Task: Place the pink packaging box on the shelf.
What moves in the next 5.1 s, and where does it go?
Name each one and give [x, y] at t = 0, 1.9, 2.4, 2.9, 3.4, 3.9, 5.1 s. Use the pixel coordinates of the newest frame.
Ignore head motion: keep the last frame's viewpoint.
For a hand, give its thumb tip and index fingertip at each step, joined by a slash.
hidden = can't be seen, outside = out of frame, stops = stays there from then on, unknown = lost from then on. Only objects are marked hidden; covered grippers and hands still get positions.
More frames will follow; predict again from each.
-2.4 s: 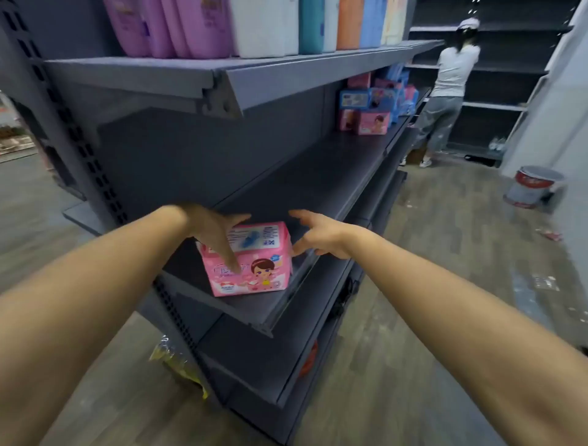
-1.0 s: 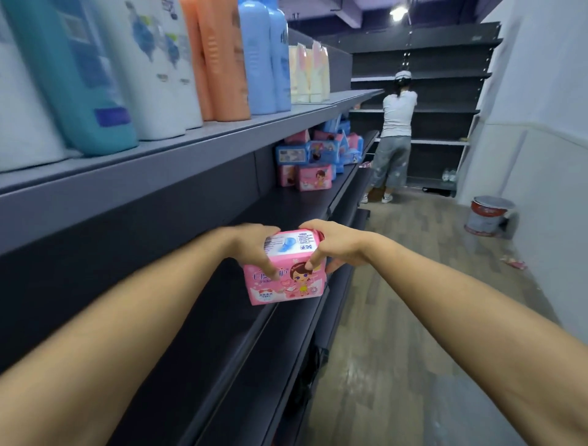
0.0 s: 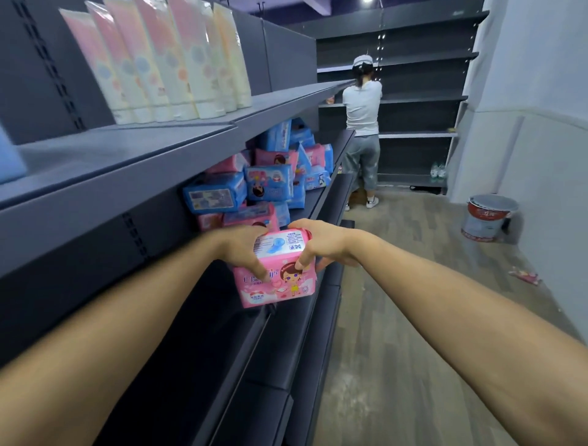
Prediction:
pink sanitary pad pack: [276, 269] hidden hidden hidden [274, 138] [274, 138] hidden
blue sanitary pad pack: [275, 135] [279, 137] [274, 142] [274, 136] [271, 146] [223, 188] outside
left hand: [267, 281]/[272, 249] [239, 140]/[245, 150] [269, 147]/[266, 140] [268, 124]/[265, 127] [258, 127]/[248, 133] [197, 181]/[193, 197] outside
right hand: [298, 269]/[285, 236] [284, 128]/[296, 119] [265, 123]/[274, 107] [274, 118]/[274, 108] [282, 129]/[270, 126] [229, 174]/[220, 170] outside

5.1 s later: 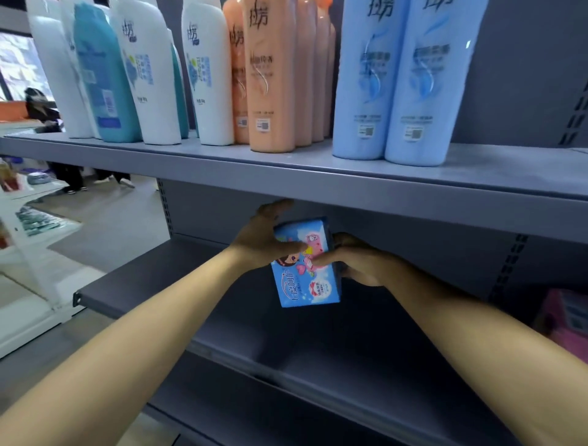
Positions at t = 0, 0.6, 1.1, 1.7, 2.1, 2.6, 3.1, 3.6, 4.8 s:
blue sanitary pad pack: [305, 263] [261, 233] [202, 236] [191, 233] [176, 238] [171, 238] [176, 236] stops
left hand: [305, 245]/[290, 202] [255, 251]/[256, 231] [195, 254]/[204, 217] [186, 249]/[187, 197] [168, 245]/[168, 209] [167, 248]/[174, 232] [174, 246]/[180, 224] [177, 243]/[184, 215] [177, 242]/[187, 208]
right hand: [309, 265]/[303, 253] [269, 236]/[262, 227] [225, 248]/[233, 225] [211, 255]/[214, 226] [190, 257]/[202, 236] [185, 257]/[201, 238] [192, 253]/[217, 223] [186, 239]/[195, 216] [197, 247]/[197, 215]

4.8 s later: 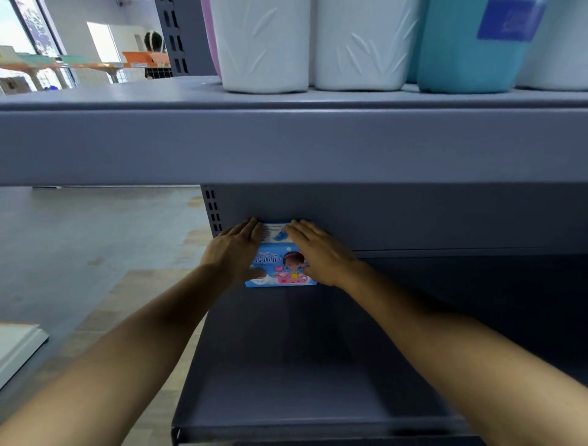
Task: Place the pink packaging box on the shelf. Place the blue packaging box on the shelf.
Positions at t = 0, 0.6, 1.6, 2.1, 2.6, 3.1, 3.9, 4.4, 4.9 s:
blue sanitary pad pack: [280, 256] [261, 250] stops
left hand: [267, 269]/[262, 214] [347, 270]/[340, 210] outside outside outside outside outside outside outside
right hand: [302, 268]/[286, 220] [350, 276]/[357, 216] outside outside outside outside outside outside outside

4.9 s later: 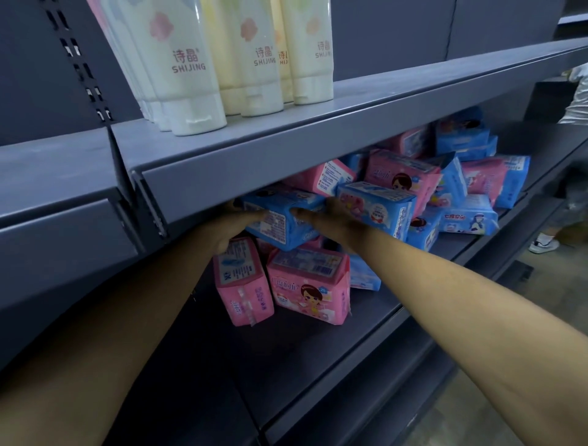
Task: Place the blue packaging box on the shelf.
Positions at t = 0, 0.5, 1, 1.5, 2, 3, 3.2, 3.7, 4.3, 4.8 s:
blue sanitary pad pack: [282, 217] [260, 222] [224, 231] [190, 253] [161, 269] [43, 366] [25, 370] outside outside outside
left hand: [267, 213]/[252, 198] [238, 192]/[237, 203] [178, 218]/[186, 219] [141, 221]/[149, 222] [154, 277]/[146, 262] outside outside outside outside outside
right hand: [288, 207]/[308, 206] [266, 222]/[289, 215] [232, 239]/[238, 234] [190, 271]/[199, 252] [150, 303]/[152, 279] [40, 395]/[39, 287] [22, 407]/[33, 283] outside outside outside

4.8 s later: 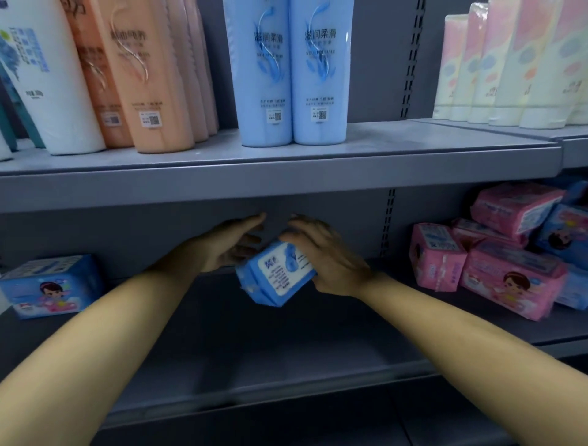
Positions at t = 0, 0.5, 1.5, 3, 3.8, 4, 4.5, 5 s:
blue sanitary pad pack: [277, 271] [281, 288] [277, 252] [74, 312] [53, 286] [84, 289] [109, 293] [110, 291]
left hand: [265, 216]/[268, 231] [295, 222]/[294, 235] [261, 211]/[257, 232] [47, 279]/[54, 297] [31, 265]/[38, 278] [65, 295]/[57, 293] [91, 302]/[67, 300] [83, 293]/[72, 267]
right hand: [305, 270]/[282, 232] [309, 276]/[261, 261] [297, 272]/[304, 218] [84, 317]/[91, 273] [71, 290]/[78, 251] [99, 293]/[104, 256] [127, 299]/[130, 264] [132, 297]/[128, 264]

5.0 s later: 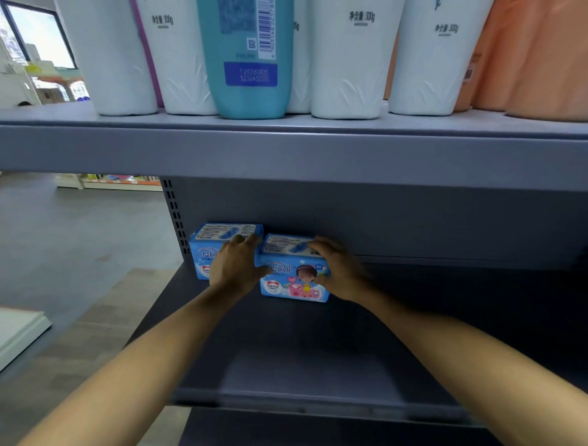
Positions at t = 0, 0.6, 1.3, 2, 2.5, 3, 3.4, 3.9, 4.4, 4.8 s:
blue sanitary pad pack: [294, 268] [295, 257] [295, 254] [291, 254] [292, 255] [293, 254] [305, 256] stops
left hand: [272, 266]/[257, 238] [276, 253]/[271, 225] [276, 257]/[264, 222] [267, 254]/[267, 222] [269, 253]/[268, 221] [271, 254]/[270, 222] [293, 257]/[294, 218] [293, 267]/[295, 233] [298, 271]/[297, 229] [298, 265]/[297, 231]
right hand: [314, 277]/[309, 242] [316, 265]/[309, 232] [314, 261]/[308, 229] [309, 260]/[305, 229] [310, 262]/[305, 227] [311, 264]/[305, 226] [328, 269]/[327, 221] [329, 279]/[327, 237] [329, 283]/[330, 233] [330, 280]/[333, 231]

